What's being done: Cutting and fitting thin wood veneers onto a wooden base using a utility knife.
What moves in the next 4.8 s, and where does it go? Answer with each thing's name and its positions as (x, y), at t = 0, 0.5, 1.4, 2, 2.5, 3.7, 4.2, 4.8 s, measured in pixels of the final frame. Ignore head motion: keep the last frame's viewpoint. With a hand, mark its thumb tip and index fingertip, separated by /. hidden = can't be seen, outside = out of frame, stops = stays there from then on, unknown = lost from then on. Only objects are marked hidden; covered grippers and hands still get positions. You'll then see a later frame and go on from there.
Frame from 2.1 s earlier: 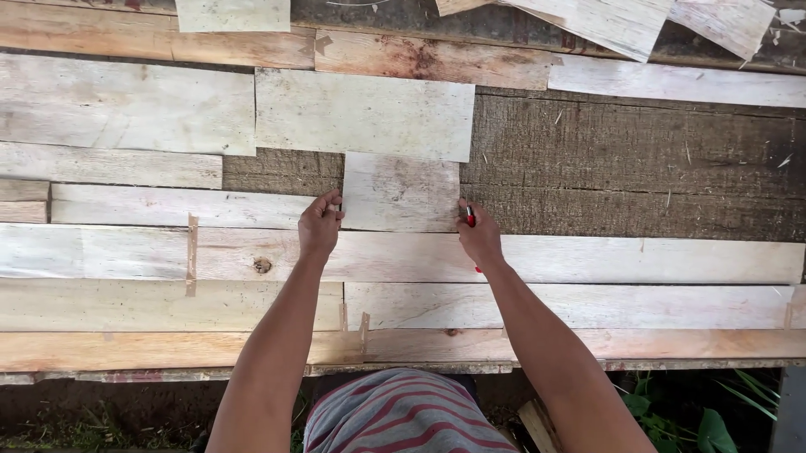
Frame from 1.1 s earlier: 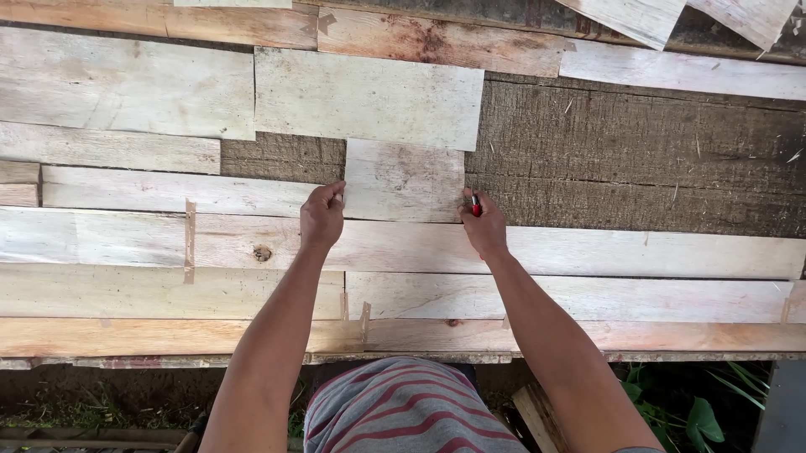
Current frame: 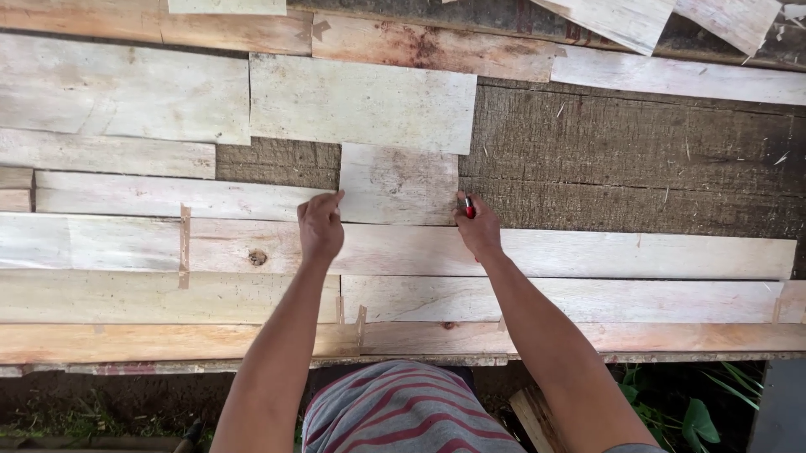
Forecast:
small speckled rectangular veneer piece: (399, 185) (397, 186) (484, 172) (512, 164) (522, 166) (514, 167) stops
red utility knife: (470, 211) (472, 213) (544, 234) (577, 199) (601, 194) (544, 139) (544, 143) (546, 151)
left hand: (333, 209)/(341, 191) (329, 205)/(336, 191) (509, 229)/(502, 222) (542, 207)/(527, 184) (561, 202)/(539, 155) (553, 210)/(529, 145) stops
right hand: (455, 213)/(458, 195) (455, 213)/(460, 195) (524, 218)/(523, 212) (565, 192)/(562, 183) (584, 193)/(595, 183) (543, 144)/(544, 142) (545, 151)/(546, 143) (547, 160)/(549, 154)

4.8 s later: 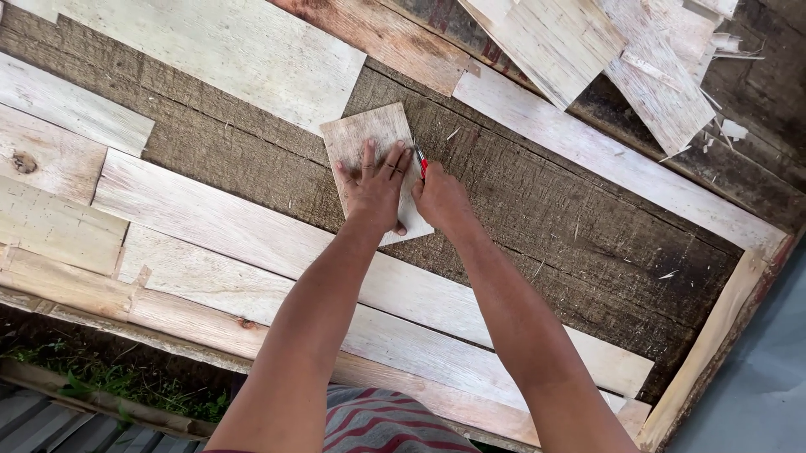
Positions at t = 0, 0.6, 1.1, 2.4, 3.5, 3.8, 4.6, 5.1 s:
red utility knife: (424, 169) (429, 191) (439, 183) (424, 169) (432, 195) (431, 202) (425, 169) (429, 187)
right hand: (419, 178)/(430, 174) (427, 202)/(438, 194) (429, 191)/(440, 191) (420, 180)/(431, 177) (428, 207)/(439, 199) (429, 214)/(438, 204) (421, 179)/(429, 174) (424, 199)/(434, 193)

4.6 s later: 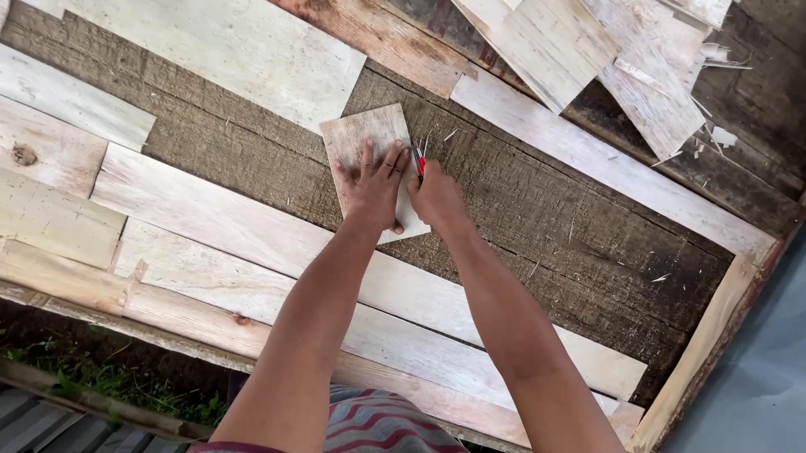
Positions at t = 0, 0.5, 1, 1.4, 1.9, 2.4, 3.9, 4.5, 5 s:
small speckled rectangular veneer piece: (375, 175) (372, 173) (374, 173) (377, 173) (376, 174) (381, 177) (229, 138) stops
red utility knife: (422, 167) (426, 185) (430, 207) (453, 238) (439, 162) (436, 155) (320, 181) stops
left hand: (401, 235)/(404, 153) (400, 232)/(404, 151) (401, 231)/(405, 149) (401, 232)/(406, 154) (350, 194)/(324, 174) (344, 182)/(342, 182) (196, 172)/(208, 182) (189, 154)/(169, 116) (142, 120)/(154, 104)
right hand: (418, 176)/(426, 173) (421, 197)/(430, 192) (425, 223)/(435, 212) (440, 242)/(450, 242) (428, 169)/(439, 168) (421, 167)/(433, 166) (299, 172)/(312, 166) stops

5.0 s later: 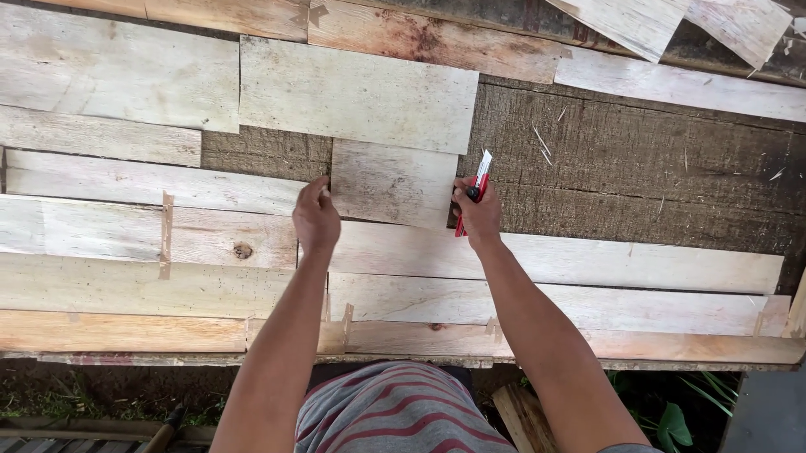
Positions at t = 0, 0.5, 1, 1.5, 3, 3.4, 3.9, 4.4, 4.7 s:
red utility knife: (475, 193) (473, 192) (471, 193) (472, 193) (484, 159) stops
left hand: (323, 195)/(326, 179) (323, 187)/(325, 177) (310, 182)/(318, 177) (315, 180)/(323, 177) (340, 142)/(336, 111) (341, 145)/(336, 112) (342, 147)/(336, 114) (343, 146)/(336, 112) (358, 160)/(348, 124)
right hand: (455, 190)/(464, 180) (454, 190)/(463, 180) (451, 191)/(460, 181) (451, 191)/(460, 182) (465, 157)/(471, 151) (463, 157)/(469, 153) (463, 158)/(468, 153) (463, 157)/(468, 152) (467, 162)/(474, 156)

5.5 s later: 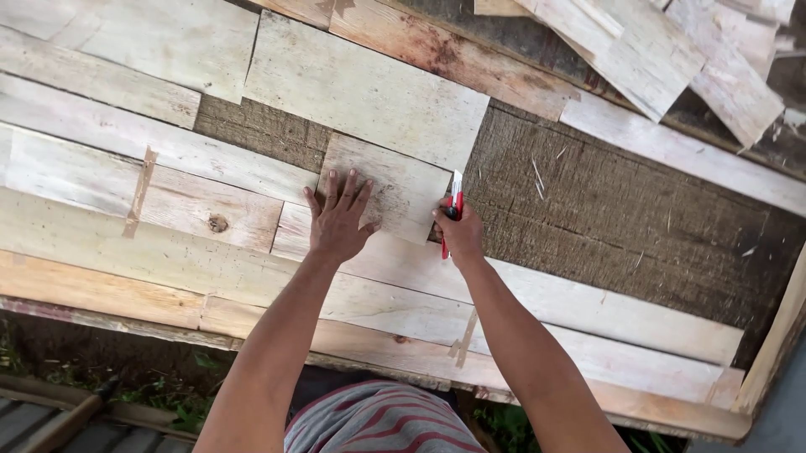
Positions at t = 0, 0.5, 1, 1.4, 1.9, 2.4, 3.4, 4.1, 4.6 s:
red utility knife: (452, 211) (456, 211) (457, 211) (457, 210) (458, 210) (461, 204) (451, 129) (468, 167) (470, 164)
right hand: (433, 213)/(439, 205) (433, 213)/(440, 203) (434, 213)/(441, 201) (436, 212)/(442, 199) (437, 212)/(443, 199) (440, 204)/(446, 194) (428, 148)/(449, 91) (450, 175)/(459, 136) (452, 171)/(460, 137)

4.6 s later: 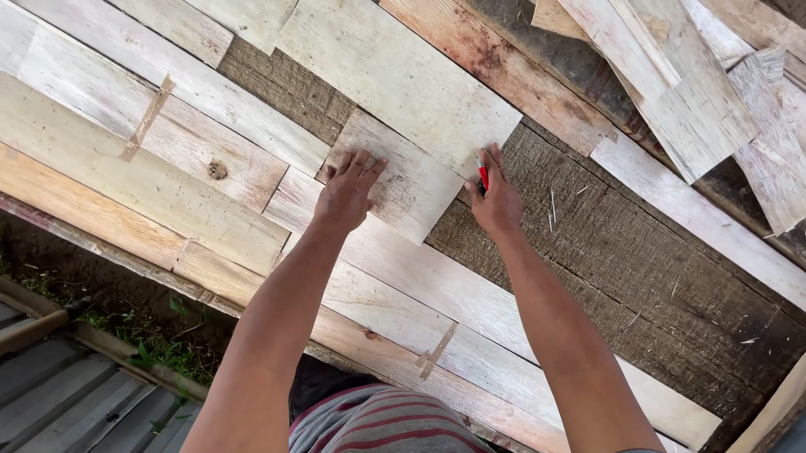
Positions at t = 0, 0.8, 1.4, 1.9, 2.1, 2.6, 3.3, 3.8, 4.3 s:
small speckled rectangular veneer piece: (390, 176) (393, 174) (398, 164) (396, 162) (393, 161) stops
red utility knife: (485, 177) (462, 189) (359, 198) (357, 195) (356, 195) (358, 195) hidden hidden hidden
left hand: (372, 207)/(384, 163) (341, 174)/(367, 169) (340, 169)/(362, 170) (335, 168)/(367, 168) (339, 170)/(367, 166) (343, 172)/(368, 156) (335, 172)/(368, 151) (336, 186)/(372, 151) (329, 188)/(371, 148)
right hand: (465, 181)/(482, 148) (442, 195)/(453, 184) (362, 206)/(361, 194) (362, 206)/(360, 195) (360, 205)/(361, 195) (364, 207)/(363, 196) (363, 207)/(365, 197) (365, 206)/(358, 183) (376, 209)/(368, 191)

